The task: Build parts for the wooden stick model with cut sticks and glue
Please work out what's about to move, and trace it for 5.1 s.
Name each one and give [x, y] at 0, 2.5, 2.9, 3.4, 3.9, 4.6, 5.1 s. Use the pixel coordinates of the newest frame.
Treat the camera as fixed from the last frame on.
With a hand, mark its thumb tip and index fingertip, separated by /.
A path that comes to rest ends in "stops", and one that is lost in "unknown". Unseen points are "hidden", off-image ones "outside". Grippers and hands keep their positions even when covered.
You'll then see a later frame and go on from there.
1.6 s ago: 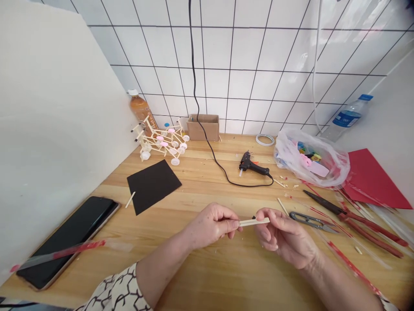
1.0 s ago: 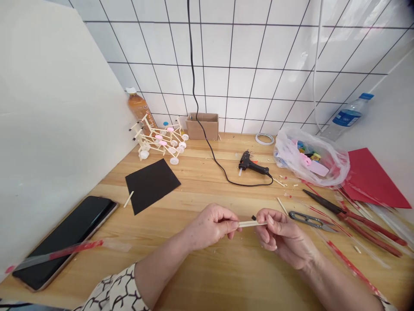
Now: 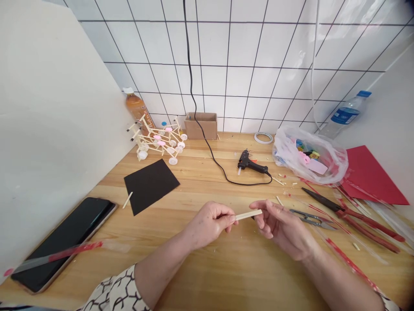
pair of long wooden sticks: [245, 215] [226, 188] [214, 177] [222, 186] [231, 197] [235, 199] [234, 199]
red-handled pliers: [344, 213] hidden [238, 210] [225, 218] [230, 219] stops
left hand: [237, 218]/[233, 233] [222, 195]/[224, 201] [211, 184]/[214, 190] [218, 190]/[221, 201] [225, 200]/[225, 216] [228, 203]/[228, 218] [228, 203]/[228, 217]

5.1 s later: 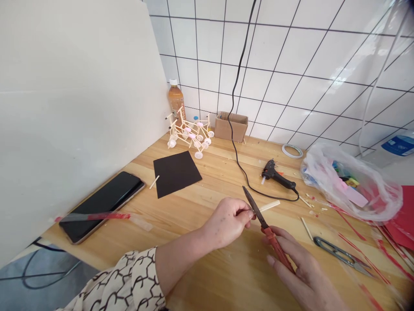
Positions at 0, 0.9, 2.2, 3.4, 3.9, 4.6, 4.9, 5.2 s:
left hand: [253, 212]/[252, 227] [250, 209]/[251, 220] [251, 211]/[252, 220] [250, 215]/[249, 227] [249, 215]/[246, 229] [248, 214]/[243, 231] stops
right hand: [269, 257]/[259, 249] [265, 248]/[264, 222] [271, 250]/[258, 234] [272, 259]/[257, 239] [273, 262]/[256, 238] [275, 266]/[258, 227] [273, 260]/[260, 233] [268, 257]/[256, 237]

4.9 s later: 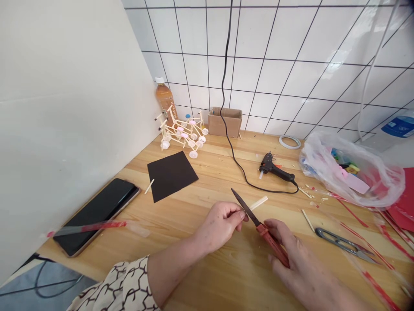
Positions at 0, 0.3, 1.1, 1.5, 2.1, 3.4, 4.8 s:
pair of long wooden sticks: [254, 206] [253, 207] [251, 207] [247, 204] [243, 202] [242, 200] [236, 207]
red-handled pliers: [261, 229] [262, 229] [261, 228] [257, 225] [253, 221] [253, 219] [298, 235]
left hand: [246, 212]/[240, 229] [245, 212]/[240, 229] [244, 212]/[244, 229] [241, 210]/[243, 221] [238, 208]/[239, 219] [237, 207]/[238, 217] [239, 207]/[235, 221]
right hand: [274, 257]/[260, 229] [269, 254]/[257, 233] [274, 260]/[258, 244] [272, 254]/[266, 247] [271, 249]/[265, 240] [271, 244]/[265, 234] [298, 250]/[301, 237]

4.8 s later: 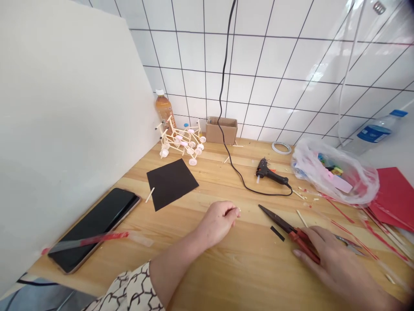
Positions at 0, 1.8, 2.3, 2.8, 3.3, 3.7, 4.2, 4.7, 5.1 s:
pair of long wooden sticks: [237, 211] [201, 235] [202, 232] [201, 230] stops
short wooden stick piece: [238, 146] hidden hidden [224, 152] [295, 198] [300, 195] [299, 194] [298, 196] [309, 196]
short wooden stick piece: [226, 160] [226, 160] [222, 160] [232, 162] [297, 206] hidden hidden hidden [295, 193]
left hand: [241, 210]/[237, 224] [238, 238]/[239, 231] [238, 234]/[239, 230] [239, 225]/[240, 228] [241, 220]/[239, 227] stops

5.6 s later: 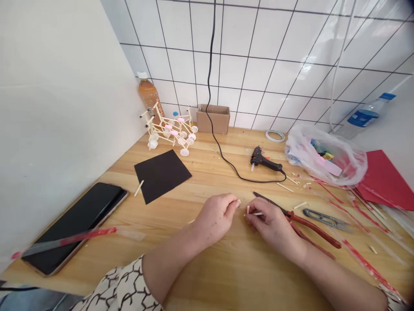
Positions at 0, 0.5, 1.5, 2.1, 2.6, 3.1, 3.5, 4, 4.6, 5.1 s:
pair of long wooden sticks: [237, 202] [238, 212] [237, 212] [238, 212] [235, 205] [236, 205] [235, 204] [235, 202] [236, 205] [238, 210]
short wooden stick piece: [257, 213] [259, 211] [252, 207] [250, 210] [247, 218] [249, 210] [249, 209] [249, 209] [248, 214] [249, 213]
short wooden stick piece: [248, 210] [252, 205] [251, 207] [249, 210] [245, 218] [247, 210] stops
left hand: [238, 202]/[233, 215] [251, 221]/[239, 225] [246, 215]/[248, 229] [245, 217]/[237, 229] [243, 207]/[232, 219] [243, 207]/[234, 220] [243, 205]/[233, 217] [241, 203]/[232, 216] [244, 208]/[235, 220] [248, 213]/[239, 227]
right hand: [247, 215]/[249, 218] [248, 208]/[248, 211] [249, 210]/[246, 214] [250, 207]/[246, 213] [247, 220]/[240, 223] [247, 212]/[243, 219] [246, 211]/[243, 217] [245, 211]/[247, 220] [246, 210]/[251, 217] [247, 209]/[250, 215]

